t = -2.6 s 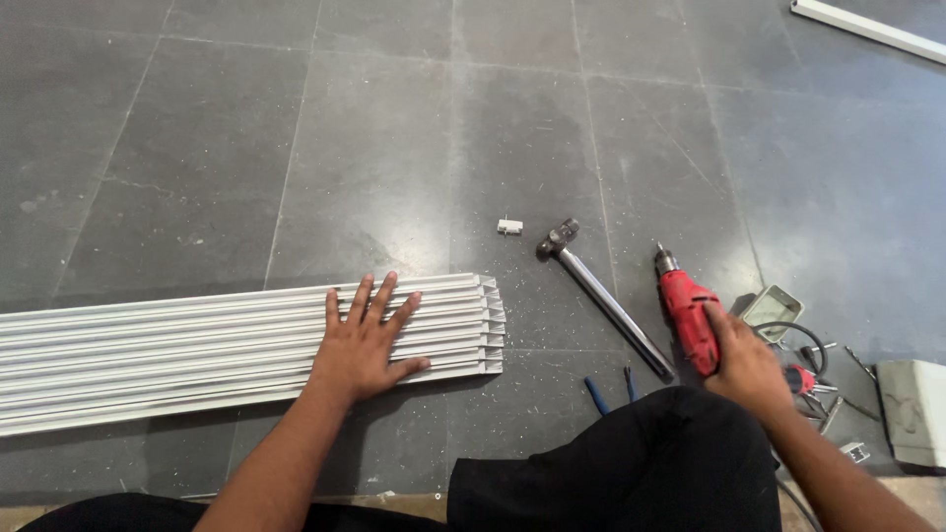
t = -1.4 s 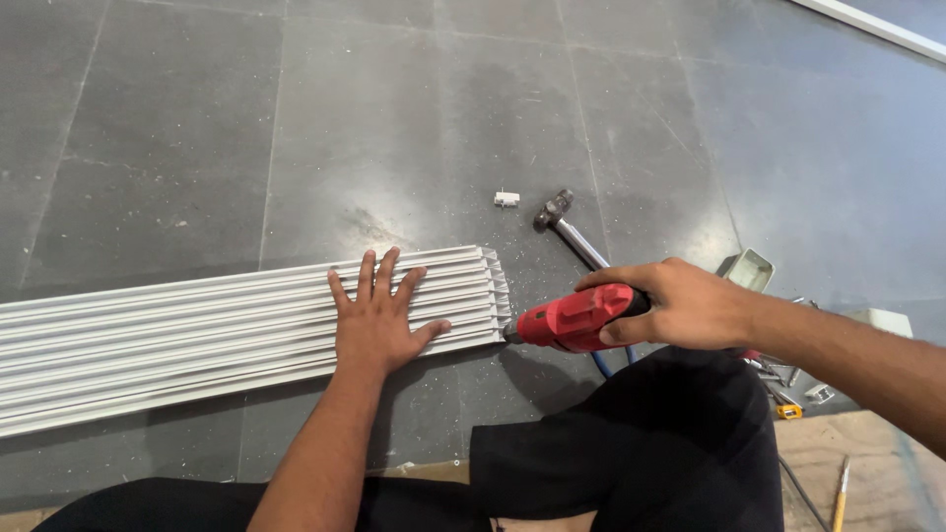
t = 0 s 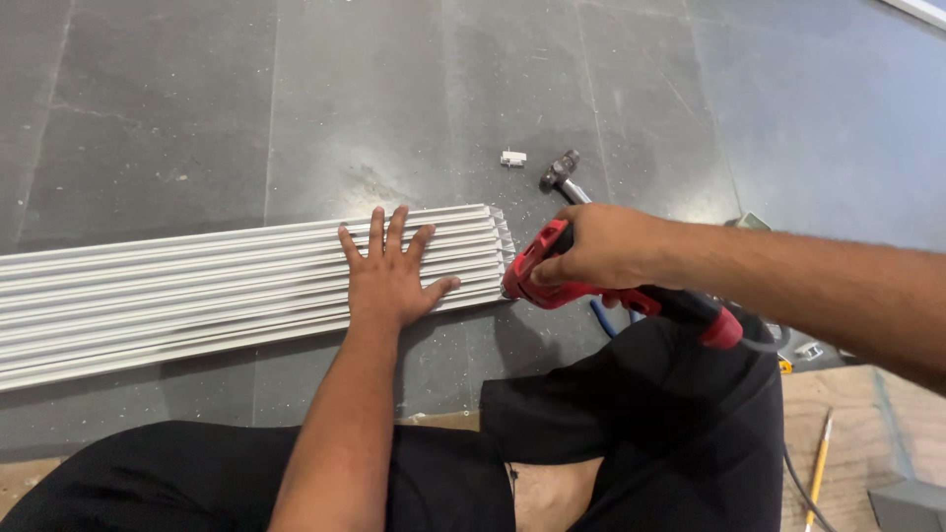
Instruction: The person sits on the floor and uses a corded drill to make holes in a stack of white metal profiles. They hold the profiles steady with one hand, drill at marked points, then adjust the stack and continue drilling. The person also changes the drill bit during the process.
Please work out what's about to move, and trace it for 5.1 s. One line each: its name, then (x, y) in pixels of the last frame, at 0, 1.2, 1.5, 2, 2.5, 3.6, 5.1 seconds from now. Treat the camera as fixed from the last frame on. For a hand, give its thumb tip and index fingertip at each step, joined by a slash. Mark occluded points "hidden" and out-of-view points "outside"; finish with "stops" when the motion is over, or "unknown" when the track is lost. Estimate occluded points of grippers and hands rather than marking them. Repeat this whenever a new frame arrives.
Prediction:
red corded drill: (559, 272) (528, 278) (529, 278) (525, 284) (576, 266) (592, 280) (603, 272)
right hand: (535, 278)/(559, 255) (536, 297)/(546, 249) (543, 303)/(544, 252) (547, 317)/(527, 268) (573, 273)/(570, 249) (595, 290)/(595, 253) (601, 281)/(600, 245)

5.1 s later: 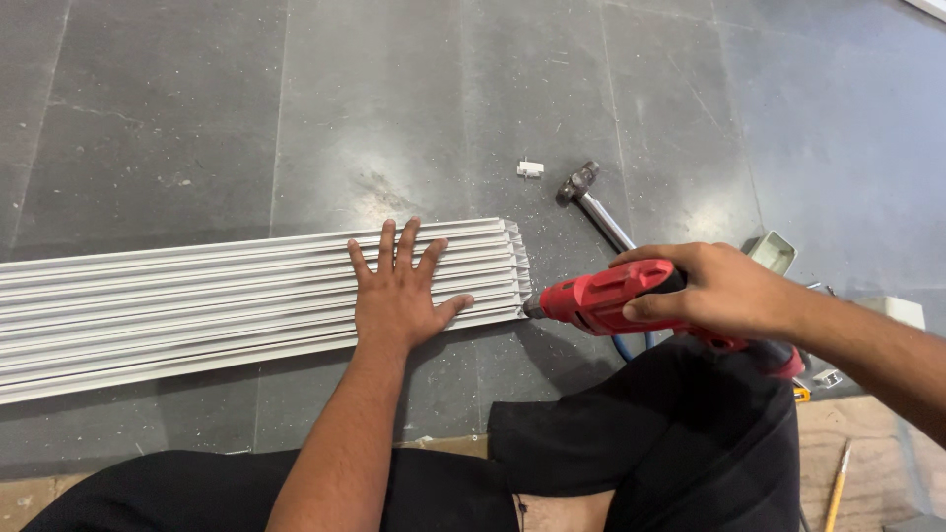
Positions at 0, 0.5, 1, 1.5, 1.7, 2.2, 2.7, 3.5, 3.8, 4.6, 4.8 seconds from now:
red corded drill: (621, 299) (614, 295) (613, 294) (613, 294) (612, 296) (584, 295) (573, 293) (628, 289) (617, 300) stops
right hand: (619, 310)/(618, 268) (621, 308)/(612, 264) (618, 307)/(616, 266) (618, 306)/(613, 264) (621, 308)/(611, 265) (584, 311)/(593, 268) (568, 308)/(579, 271) (629, 302)/(619, 261) (613, 311)/(606, 270) stops

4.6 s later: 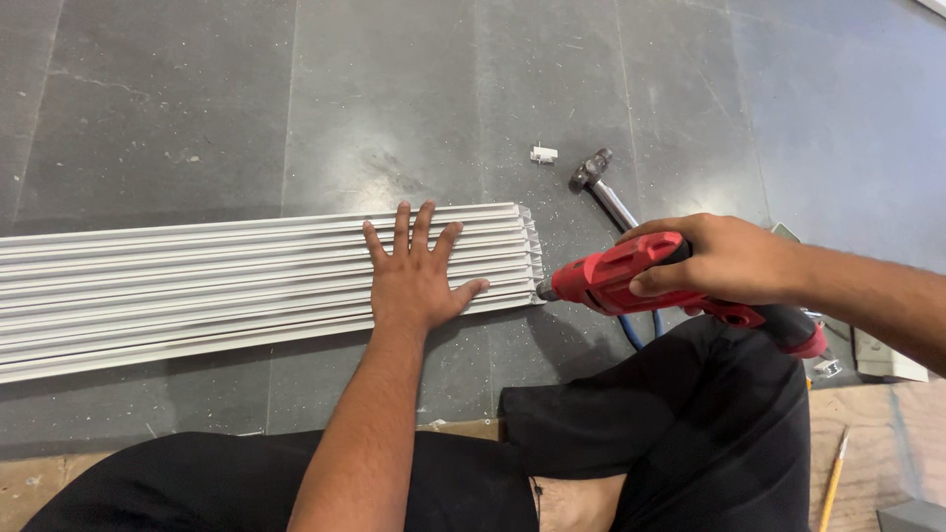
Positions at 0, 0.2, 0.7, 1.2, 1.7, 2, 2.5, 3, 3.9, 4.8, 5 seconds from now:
red corded drill: (630, 275) (629, 276) (629, 276) (596, 278) (594, 288) (621, 266) (659, 280) (664, 285) (663, 285) (648, 287) (663, 294)
right hand: (634, 290)/(627, 250) (632, 289)/(625, 248) (631, 289)/(626, 249) (595, 295)/(603, 250) (598, 315)/(593, 264) (621, 273)/(624, 248) (668, 271)/(660, 264) (684, 264)/(670, 275) (672, 259)/(655, 286) (648, 249)/(637, 293) (679, 262)/(658, 294)

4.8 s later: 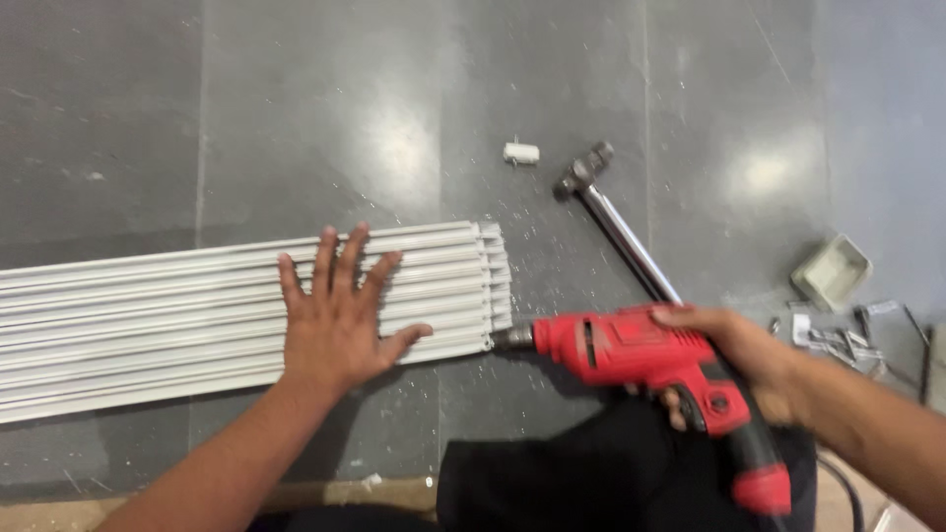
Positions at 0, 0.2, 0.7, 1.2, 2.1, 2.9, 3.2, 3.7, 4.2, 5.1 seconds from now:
red corded drill: (647, 352) (667, 362) (647, 387) (629, 411) (624, 427) (611, 441) (607, 440) (594, 442) (557, 443) (559, 453)
left hand: (425, 332)/(394, 245) (424, 338)/(397, 249) (430, 328)/(396, 246) (431, 320)/(400, 239) (431, 320)/(403, 238) (431, 320)/(402, 240) (432, 322)/(404, 242) (434, 321)/(403, 240) (428, 313)/(399, 232) (423, 318)/(392, 234)
right hand: (653, 304)/(634, 354) (693, 328)/(664, 355) (664, 408)/(656, 350) (622, 432)/(640, 373) (618, 449)/(640, 385) (601, 464)/(625, 396) (600, 462)/(623, 394) (588, 478)/(612, 393) (555, 513)/(567, 411) (563, 481)/(545, 426)

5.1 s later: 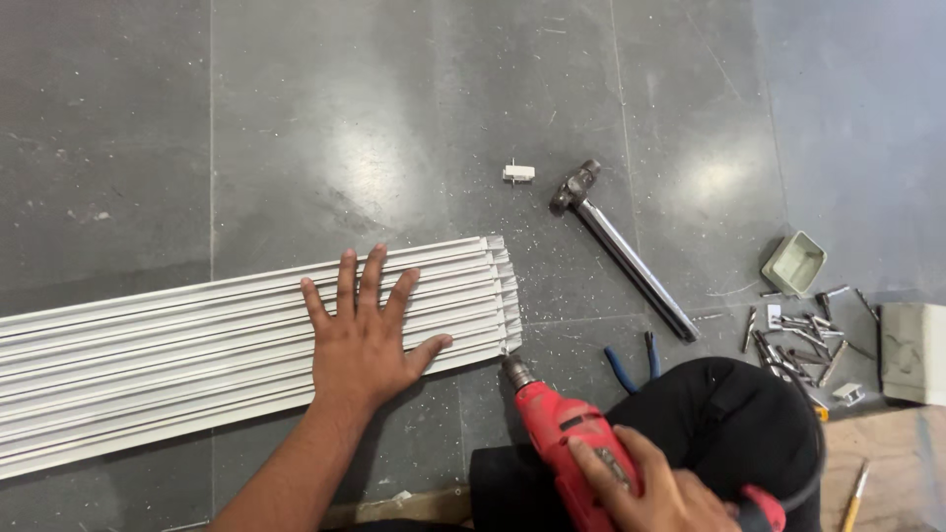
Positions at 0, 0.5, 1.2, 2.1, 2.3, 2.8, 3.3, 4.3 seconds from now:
red corded drill: (582, 455) (582, 450) (617, 357) (679, 296) (655, 332) (741, 327) (642, 243) (629, 358)
right hand: (590, 482)/(567, 431) (627, 504)/(579, 436) (615, 385)/(614, 313) (692, 294)/(678, 270) (661, 350)/(660, 292) (811, 341)/(738, 301) (700, 273)/(644, 247) (626, 389)/(622, 308)

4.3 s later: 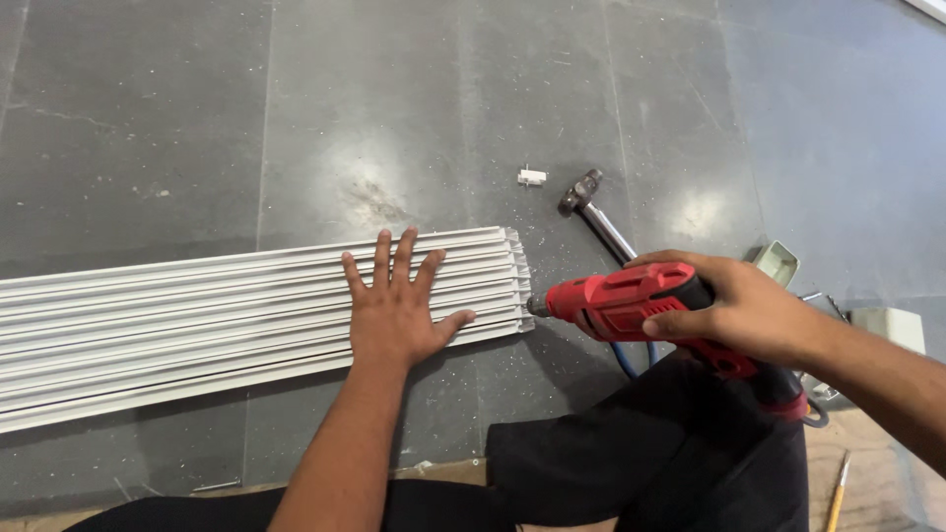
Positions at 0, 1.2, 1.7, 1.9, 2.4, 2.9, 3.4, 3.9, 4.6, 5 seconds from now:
red corded drill: (636, 304) (608, 305) (595, 302) (598, 305) (591, 305) (594, 302) (594, 302) (595, 299) (585, 304) (573, 304)
right hand: (636, 324)/(627, 268) (606, 330)/(609, 282) (591, 327)/(600, 289) (591, 330)/(601, 287) (588, 331)/(598, 292) (589, 327)/(597, 284) (591, 328)/(598, 283) (594, 328)/(603, 285) (602, 345)/(597, 277) (592, 349)/(582, 274)

